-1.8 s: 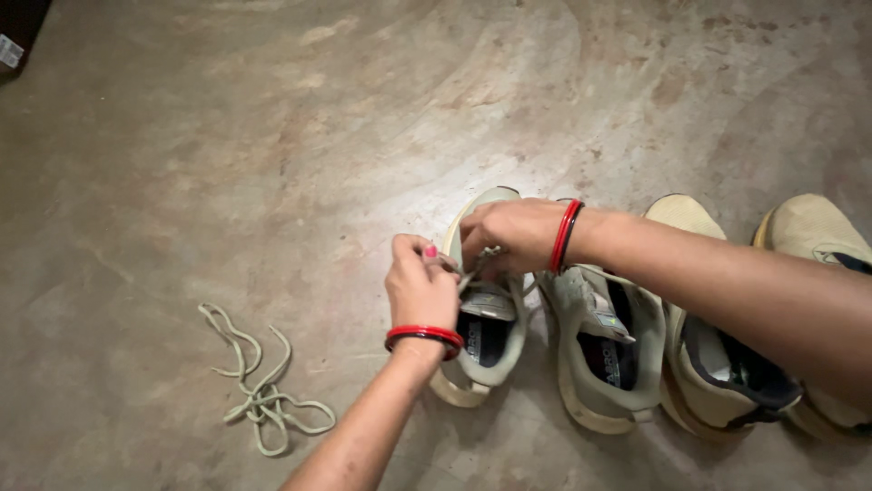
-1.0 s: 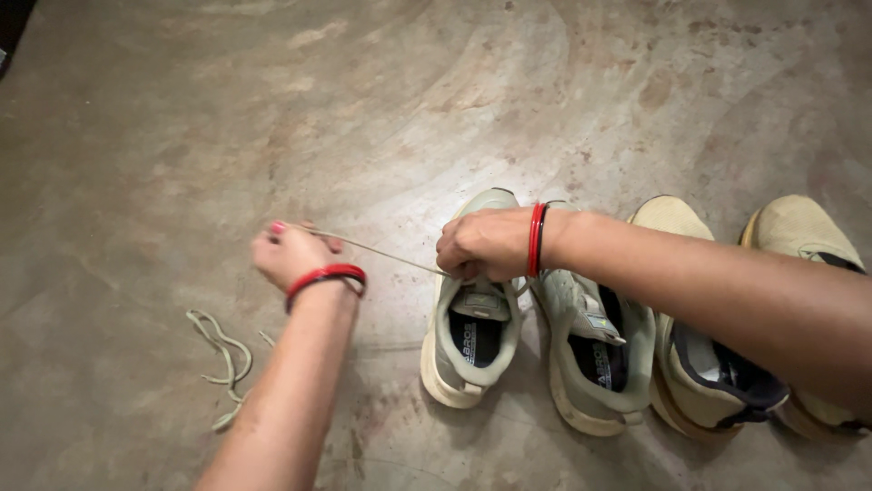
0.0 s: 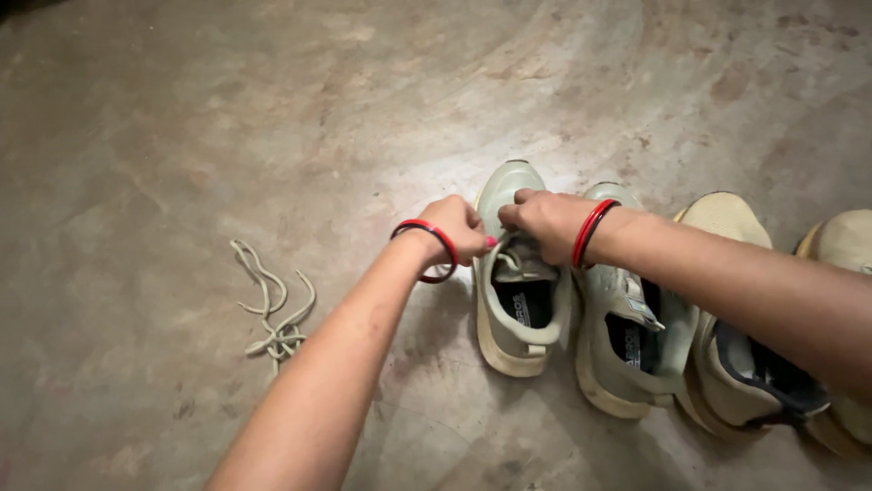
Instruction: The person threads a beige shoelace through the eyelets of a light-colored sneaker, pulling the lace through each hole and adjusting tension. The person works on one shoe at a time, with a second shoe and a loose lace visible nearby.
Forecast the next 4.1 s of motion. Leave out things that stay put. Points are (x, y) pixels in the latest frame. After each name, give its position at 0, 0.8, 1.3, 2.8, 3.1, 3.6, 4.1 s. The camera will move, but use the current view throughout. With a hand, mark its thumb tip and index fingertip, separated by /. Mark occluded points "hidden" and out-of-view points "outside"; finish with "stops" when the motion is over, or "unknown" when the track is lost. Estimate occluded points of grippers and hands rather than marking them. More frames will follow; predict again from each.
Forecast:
beige shoelace: (507, 248) (525, 227) (527, 222) stops
left hand: (488, 242)/(474, 250) (495, 249)/(490, 254) (494, 246)/(489, 247) (513, 271)/(499, 221) (515, 268)/(491, 192) (517, 278)/(504, 204) (504, 244)/(495, 242)
right hand: (542, 246)/(509, 227) (575, 262)/(568, 248) (573, 247)/(576, 248) (552, 258)/(548, 216) (566, 223)/(540, 190) (555, 214)/(542, 205) (575, 241)/(565, 229)

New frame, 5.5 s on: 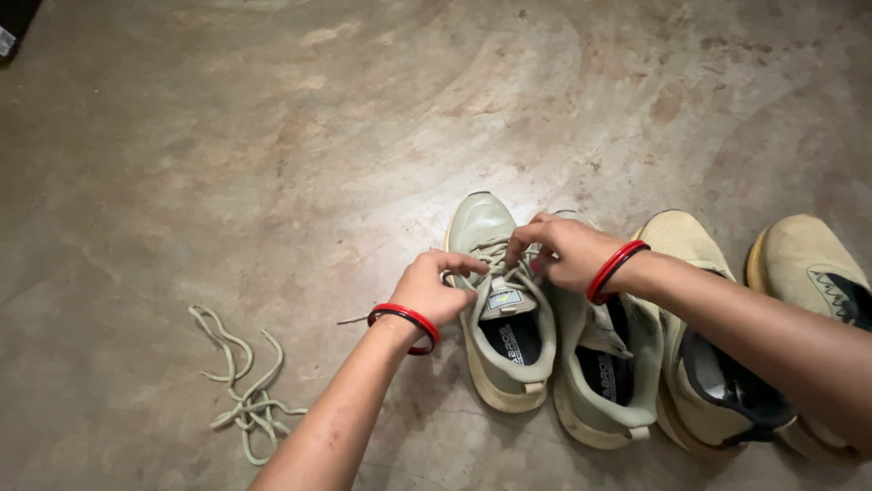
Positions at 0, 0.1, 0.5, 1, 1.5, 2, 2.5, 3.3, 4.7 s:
beige shoelace: (497, 261) (498, 261) (495, 263) (500, 263) (498, 261) (501, 259) (504, 257) (507, 286) (507, 272)
left hand: (471, 294)/(482, 268) (470, 293)/(475, 272) (473, 296)/(474, 277) (476, 303)/(482, 272) (474, 295)/(477, 274) (471, 282)/(465, 284) (479, 288)/(468, 288) (476, 300)/(474, 296) (487, 259)/(488, 261)
right hand: (536, 269)/(510, 262) (545, 263)/(511, 257) (555, 268)/(509, 270) (550, 255)/(517, 246) (543, 266)/(522, 255) (549, 287)/(544, 277) (545, 291)/(537, 276) (555, 303)/(558, 292) (516, 259)/(516, 243)

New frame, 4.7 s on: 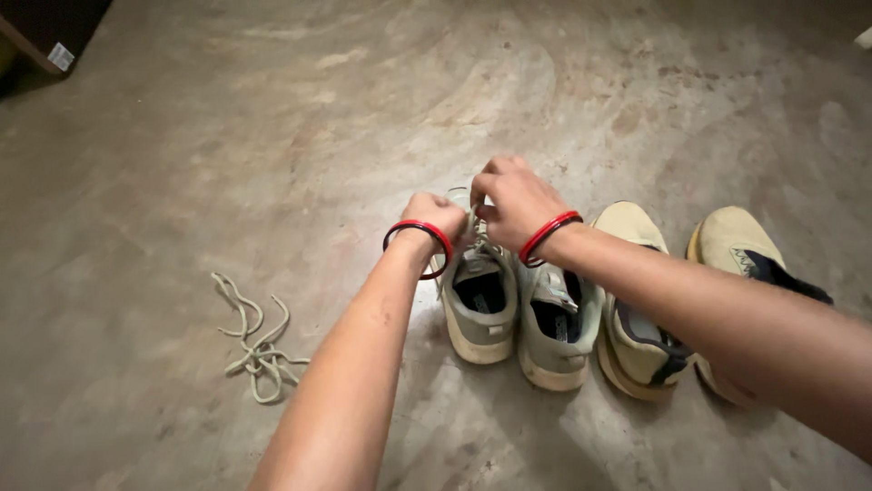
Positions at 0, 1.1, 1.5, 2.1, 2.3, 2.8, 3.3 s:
left hand: (462, 224)/(463, 227) (448, 194)/(444, 198) (455, 194)/(451, 204) (459, 191)/(455, 199) (456, 193)/(454, 206) (421, 224)/(414, 229) (409, 269)/(394, 270)
right hand: (481, 217)/(481, 204) (467, 225)/(464, 219) (485, 213)/(476, 200) (469, 230)/(469, 216) (472, 210)/(483, 194) (531, 181)/(535, 182) (580, 211)/(572, 211)

